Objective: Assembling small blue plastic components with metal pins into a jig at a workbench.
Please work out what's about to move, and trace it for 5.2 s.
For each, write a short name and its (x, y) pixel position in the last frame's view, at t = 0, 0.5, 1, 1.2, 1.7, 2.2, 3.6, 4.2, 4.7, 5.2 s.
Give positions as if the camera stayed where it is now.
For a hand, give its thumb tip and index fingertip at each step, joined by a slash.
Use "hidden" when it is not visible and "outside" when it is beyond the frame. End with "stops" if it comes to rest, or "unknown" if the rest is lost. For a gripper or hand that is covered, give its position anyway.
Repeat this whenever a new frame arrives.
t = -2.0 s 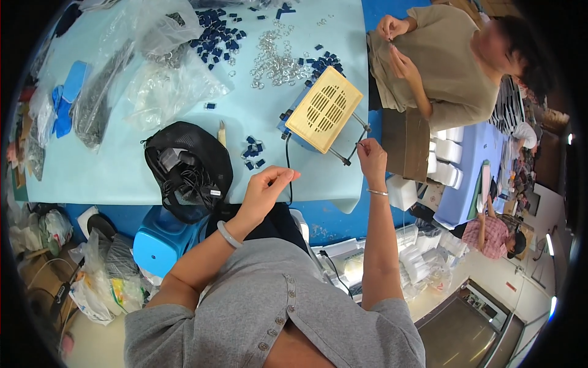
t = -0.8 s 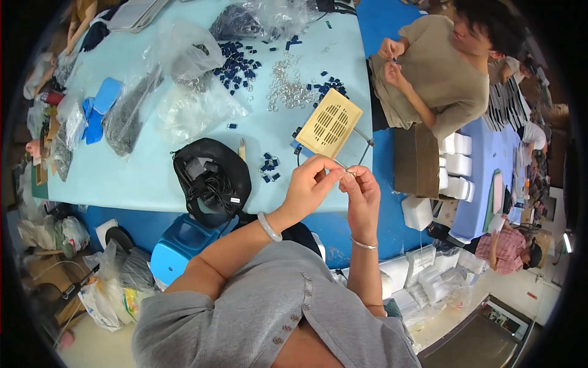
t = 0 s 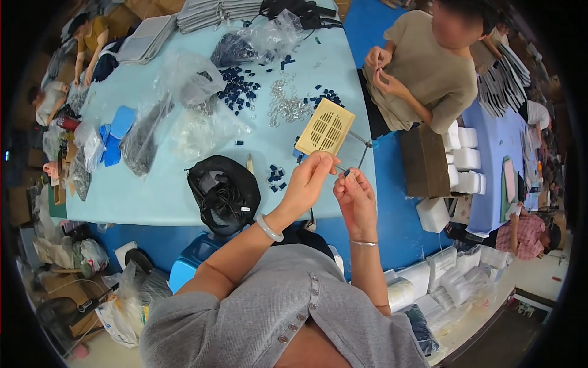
small navy blue loop with metal ring: (346, 172) (339, 170) (342, 171) (342, 170) (344, 174) (340, 182) (365, 169) stops
left hand: (336, 167)/(334, 169) (329, 163)/(333, 164) (335, 173)/(338, 166) (337, 171)/(338, 166) (337, 175)/(338, 169) (333, 184)/(334, 182) (312, 191)/(318, 193) (312, 192)/(318, 194) unknown
right hand: (350, 175)/(347, 173) (348, 173)/(343, 170) (351, 175)/(347, 171) (345, 176)/(344, 171) (345, 180)/(346, 177) (340, 187)/(340, 184) (368, 170)/(371, 168) stops

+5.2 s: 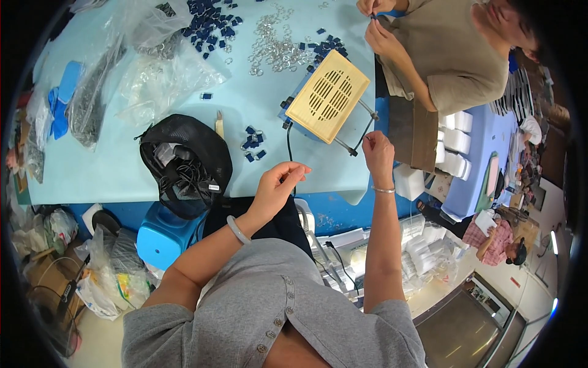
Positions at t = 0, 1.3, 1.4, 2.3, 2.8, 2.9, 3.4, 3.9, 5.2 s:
small navy blue loop with metal ring: (363, 137) (354, 174) (356, 173) (352, 172) (346, 174) (348, 174) (354, 178) (359, 181) (346, 182)
left hand: (302, 171)/(307, 172) (339, 163)/(336, 160) (343, 166)/(339, 162) (334, 147)/(337, 150) (339, 155)/(336, 155) (335, 147)/(336, 153) (343, 165)/(344, 159) (342, 182)/(348, 165) (332, 161)/(340, 149)
right hand: (365, 139)/(370, 137) (357, 173)/(354, 170) (353, 173)/(352, 170) (347, 174)/(350, 170) (342, 177)/(346, 173) (343, 177)/(346, 173) (345, 183)/(354, 169) (355, 187)/(360, 169) (341, 182)/(354, 176)

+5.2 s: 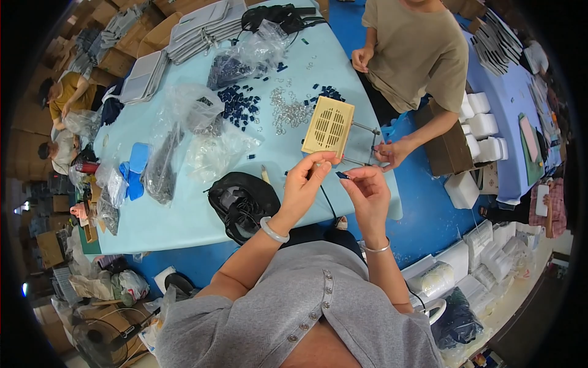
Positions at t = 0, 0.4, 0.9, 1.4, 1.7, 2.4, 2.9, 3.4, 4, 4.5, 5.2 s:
small navy blue loop with metal ring: (342, 175) (343, 177) (331, 178) (313, 182) (265, 162) (253, 154) (248, 161) stops
small navy blue loop with metal ring: hidden hidden hidden hidden hidden hidden (281, 175) (309, 183) (328, 189) (332, 189) (328, 183)
left hand: (328, 164)/(333, 156) (333, 175)/(336, 172) (326, 172)/(327, 173) (313, 180)/(312, 179) (263, 157)/(263, 158) (257, 156)/(254, 156) (262, 152)/(285, 151) (300, 176)/(309, 166) (322, 192)/(326, 183) (325, 192)/(327, 184) (320, 185)/(324, 174)
right hand: (344, 180)/(352, 173) (343, 182)/(351, 173) (332, 181)/(335, 177) (319, 186)/(320, 183) (314, 194)/(315, 185) (313, 207)/(313, 203) (293, 185)/(294, 177) (310, 189)/(315, 182) (331, 196)/(337, 187) (335, 196)/(339, 187) (329, 191)/(332, 185)

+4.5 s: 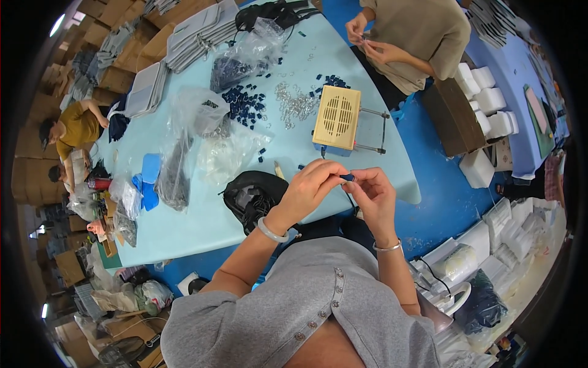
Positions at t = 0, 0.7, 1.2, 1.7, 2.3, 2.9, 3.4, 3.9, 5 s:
small navy blue loop with metal ring: (347, 178) (343, 171) (337, 174) (349, 170) (369, 168) (367, 167) (355, 156) (353, 158) (347, 169)
left hand: (340, 181)/(341, 173) (335, 174)/(337, 163) (331, 177)/(328, 172) (339, 173)/(342, 161) (359, 172)/(358, 168) (358, 164)/(359, 161) (341, 151)/(343, 150) (339, 153)/(339, 156) (336, 162)/(337, 164)
right hand: (350, 184)/(354, 174) (343, 179)/(346, 173) (338, 180)/(339, 179) (357, 169)/(351, 171) (371, 174)/(367, 169) (377, 173)/(371, 165) (366, 166)/(366, 153) (359, 169)/(363, 154) (355, 177)/(359, 163)

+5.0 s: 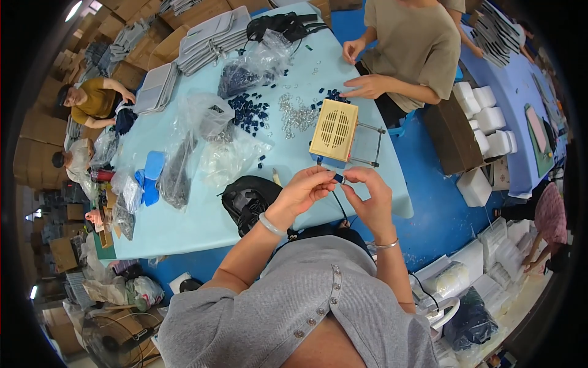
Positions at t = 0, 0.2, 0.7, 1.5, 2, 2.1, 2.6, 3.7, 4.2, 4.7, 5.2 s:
small navy blue loop with metal ring: (339, 178) (339, 180) (330, 180) (307, 179) (308, 174) (309, 173) (315, 178) (327, 183) stops
left hand: (330, 171)/(330, 174) (332, 173)/(331, 175) (323, 173)/(322, 176) (301, 178)/(300, 179) (305, 184)/(307, 176) (306, 184)/(309, 176) (309, 183)/(314, 175) (320, 187)/(323, 181) (316, 184)/(320, 178) stops
right hand: (346, 186)/(350, 173) (347, 187)/(348, 177) (332, 188)/(338, 176) (312, 187)/(315, 177) (313, 188)/(315, 181) (315, 187)/(316, 180) (321, 187)/(323, 184) (335, 178)/(329, 177) (329, 184)/(329, 175) (328, 184)/(330, 179) (326, 185)/(333, 178)

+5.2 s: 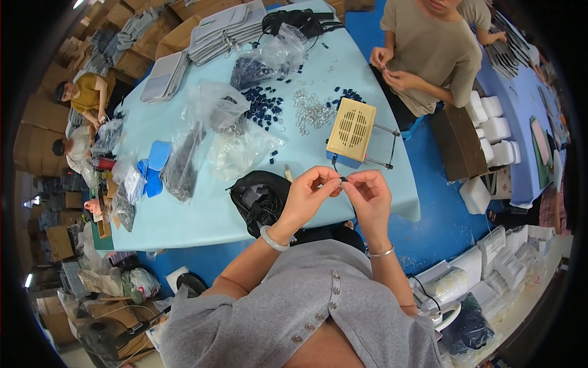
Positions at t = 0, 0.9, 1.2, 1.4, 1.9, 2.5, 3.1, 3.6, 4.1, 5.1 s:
small navy blue loop with metal ring: (344, 179) (338, 182) (341, 179) (342, 180) (347, 183) (360, 184) (400, 151) stops
left hand: (336, 182)/(337, 179) (334, 179)/(337, 178) (333, 174)/(337, 175) (333, 176)/(338, 175) (341, 182)/(343, 181) (352, 184)/(356, 181) (339, 202)/(344, 201) stops
right hand: (346, 184)/(353, 178) (341, 187)/(347, 177) (342, 185)/(345, 180) (345, 185)/(346, 183) (349, 186)/(350, 182) (365, 184)/(366, 184) (401, 151)/(404, 150) stops

